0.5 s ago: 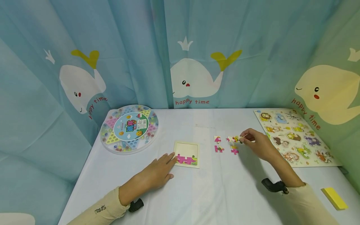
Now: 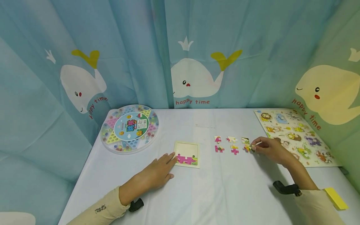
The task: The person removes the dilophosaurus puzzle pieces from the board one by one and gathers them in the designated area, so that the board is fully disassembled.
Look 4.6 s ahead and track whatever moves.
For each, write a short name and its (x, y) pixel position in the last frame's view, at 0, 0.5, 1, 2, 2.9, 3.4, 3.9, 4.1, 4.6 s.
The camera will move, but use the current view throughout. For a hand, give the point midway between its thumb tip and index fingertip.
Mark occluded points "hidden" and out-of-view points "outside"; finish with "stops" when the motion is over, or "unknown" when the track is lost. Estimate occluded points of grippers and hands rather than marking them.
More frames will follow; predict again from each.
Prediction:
pink corner puzzle piece with green edge: (181, 159) (181, 159) (181, 159) (180, 159) (178, 158) (180, 158) (208, 154) (217, 157) (220, 159)
right hand: (259, 147) (257, 149) (246, 145) (187, 158) (187, 157) (189, 156) (217, 152) (226, 155) (227, 156)

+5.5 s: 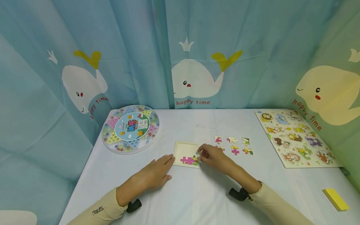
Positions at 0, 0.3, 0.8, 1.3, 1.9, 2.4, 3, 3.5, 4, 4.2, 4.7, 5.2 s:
mostly pink puzzle piece: (188, 161) (188, 161) (187, 160) (186, 160) (194, 153) (229, 151) (236, 161) stops
right hand: (206, 156) (197, 159) (196, 162) (196, 161) (206, 153) (241, 151) (246, 160) (243, 158) (214, 154) (204, 157) (202, 161) (201, 160)

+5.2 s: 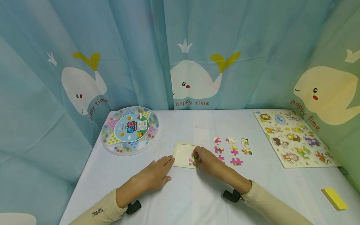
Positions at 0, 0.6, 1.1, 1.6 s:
green and pink corner puzzle piece: (193, 161) (207, 151) (244, 155) hidden
right hand: (201, 160) (216, 150) (252, 154) unknown

